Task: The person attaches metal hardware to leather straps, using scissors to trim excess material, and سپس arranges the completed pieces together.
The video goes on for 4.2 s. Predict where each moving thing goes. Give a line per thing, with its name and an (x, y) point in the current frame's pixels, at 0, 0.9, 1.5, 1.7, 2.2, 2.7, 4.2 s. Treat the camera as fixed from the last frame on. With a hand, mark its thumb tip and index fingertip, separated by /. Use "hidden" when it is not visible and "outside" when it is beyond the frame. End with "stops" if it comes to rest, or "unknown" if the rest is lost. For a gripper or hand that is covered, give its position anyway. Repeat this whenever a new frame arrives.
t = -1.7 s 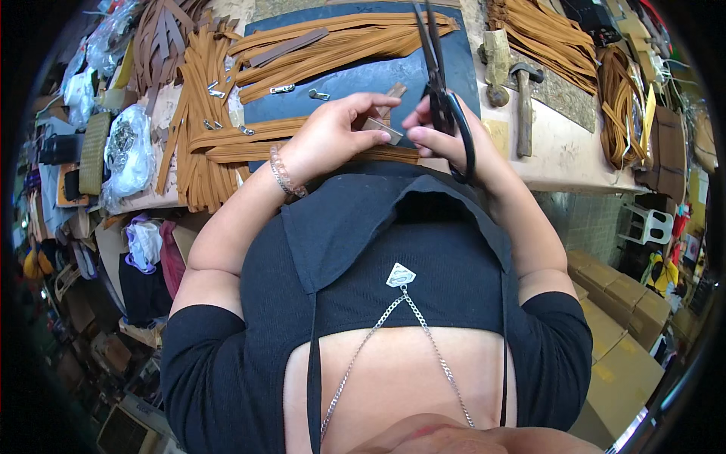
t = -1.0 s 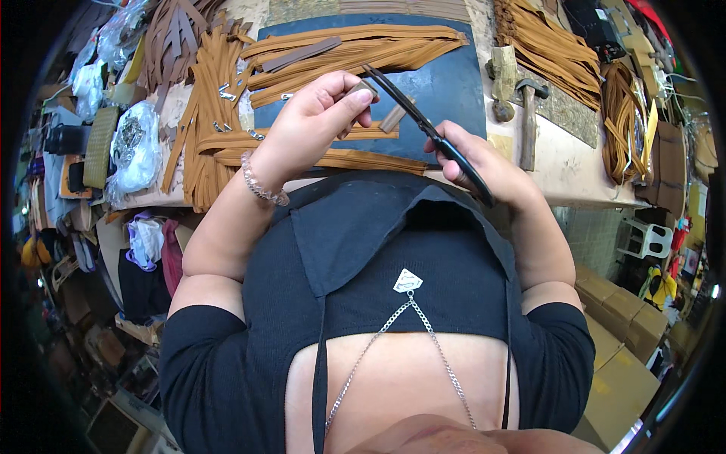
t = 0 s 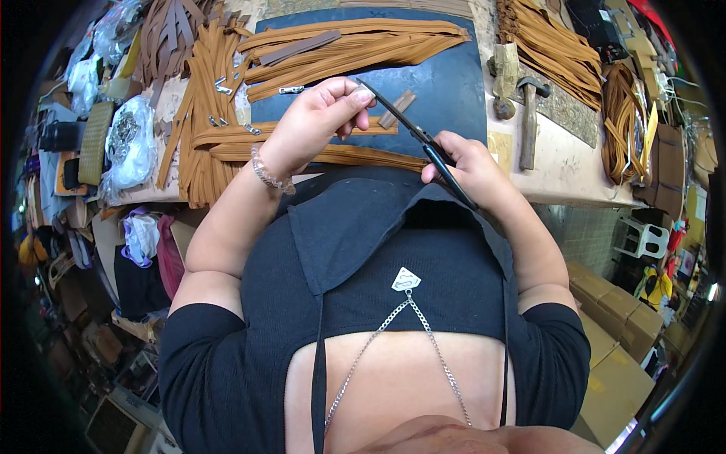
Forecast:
black-handled scissors: (422, 136) (487, 115) stops
small rectangular metal plate: hidden hidden (389, 119) (386, 120) (383, 97) (399, 83) (392, 121)
short brown leather tab: hidden (388, 109) (330, 97) hidden hidden hidden hidden
short brown leather strip: (397, 110) hidden hidden hidden (404, 109) (412, 100) (407, 121)
left hand: (366, 96)/(372, 109) (387, 124)/(394, 98) (333, 106)/(341, 88) (347, 98)/(353, 81) (380, 107)/(381, 87) (386, 85)/(379, 61) (381, 127)/(377, 121)
right hand: (424, 168)/(433, 161) (393, 131)/(393, 110) (409, 117)/(393, 105) (405, 119)/(388, 109) (396, 113)/(398, 96) (413, 114)/(412, 86) (430, 124)/(439, 111)

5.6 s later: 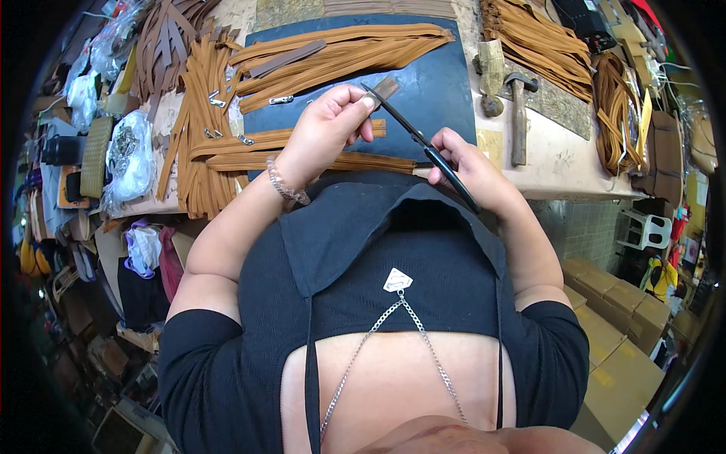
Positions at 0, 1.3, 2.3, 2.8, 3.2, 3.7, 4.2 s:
black-handled scissors: (422, 141) hidden (552, 142) stops
small rectangular metal plate: (370, 100) (363, 115) (417, 74) (407, 92) stops
short brown leather strip: (382, 91) hidden (363, 109) stops
long brown leather strip: (287, 57) (287, 57) (287, 57) (298, 49) (287, 38) (305, 68) (310, 84)
left hand: (371, 101)/(375, 109) (179, 80)/(178, 75) (348, 74)/(348, 67) (303, 55)/(299, 44) (296, 43)/(291, 32) (307, 63)/(303, 27) (298, 64)/(297, 37)
right hand: (422, 175)/(432, 157) (508, 108)/(515, 98) (416, 86)/(416, 72) (578, 203)/(331, 212) outside (379, 428)/(343, 419) (402, 197)/(372, 173)

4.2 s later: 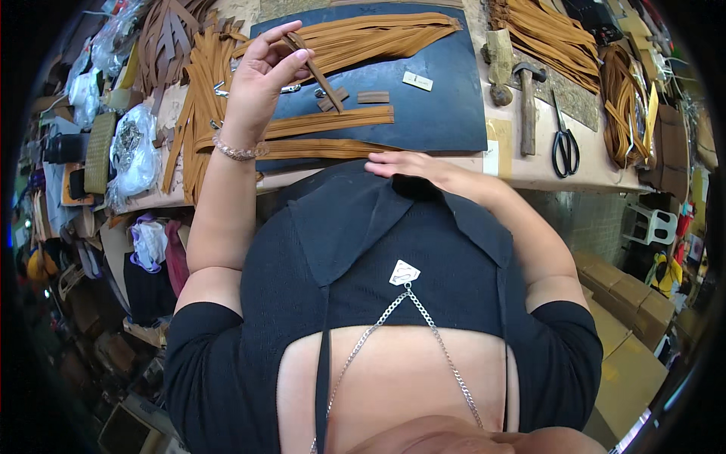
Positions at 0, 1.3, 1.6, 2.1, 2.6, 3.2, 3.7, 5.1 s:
small rectangular metal plate: (417, 81) hidden hidden hidden (421, 85) (380, 81) (381, 75) (384, 85)
long brown leather strip: (315, 72) (396, 83) (394, 77) (396, 74) (357, 67) (379, 89) (381, 81) (395, 89)
left hand: (303, 52)/(301, 26) (373, 83)/(370, 34) (372, 83)/(370, 46) (372, 76)/(367, 56) (333, 57)/(327, 43) (359, 70)/(354, 60) (371, 81)/(362, 61) (368, 94)/(357, 68)
right hand: (411, 184)/(380, 161) (391, 104)/(406, 78) (398, 101)/(403, 75) (402, 97)/(399, 68) (422, 88)/(429, 79) (386, 87)/(390, 79) (388, 94)/(399, 77) (389, 111)/(401, 88)

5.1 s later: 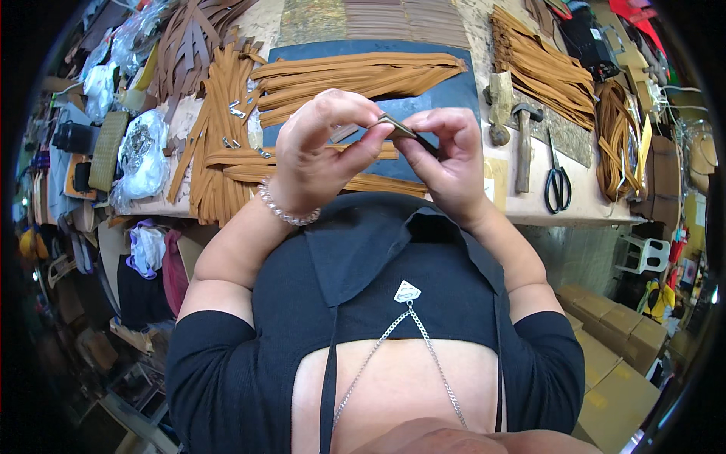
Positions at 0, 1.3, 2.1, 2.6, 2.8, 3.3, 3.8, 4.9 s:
black-handled scissors: (556, 170) (446, 179) (436, 171) (467, 136) stops
small rectangular metal plate: (396, 125) (383, 131) (370, 133) (375, 141) (396, 161) (398, 128) (381, 120) (381, 99)
long brown leather strip: (413, 136) (412, 112) (400, 123) (406, 113) (406, 113) (406, 113) hidden (399, 125)
small brown leather tab: hidden hidden hidden hidden hidden (404, 126) (399, 112) (382, 129)
left hand: (384, 134)/(378, 111) (384, 128)/(385, 136) (372, 131)/(373, 138) (377, 138)/(373, 133) (400, 158)/(392, 150) (387, 128)/(391, 119) (374, 114)/(380, 102) (374, 97)/(367, 80)
right hand: (398, 150)/(412, 130) (445, 208)/(448, 196) (433, 199)/(446, 189) (466, 166)/(488, 146) (422, 171)/(430, 148) (413, 132)/(402, 122) (403, 125)/(396, 114) (390, 146)/(402, 107)

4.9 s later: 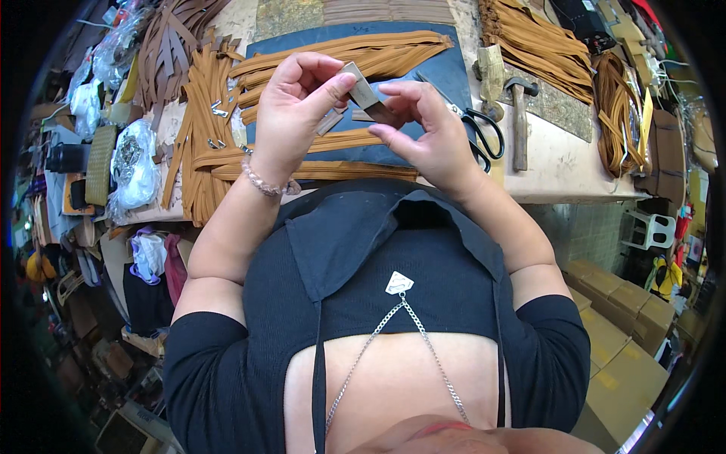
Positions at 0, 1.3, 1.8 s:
small rectangular metal plate: (358, 85) (371, 119) (378, 101)
long brown leather strip: (379, 110) (374, 136) (389, 115)
left hand: (350, 83)/(341, 66) (360, 127)/(366, 92) (357, 109)/(353, 82)
right hand: (373, 133)/(382, 90) (385, 125)/(367, 113) (387, 127)/(375, 108)

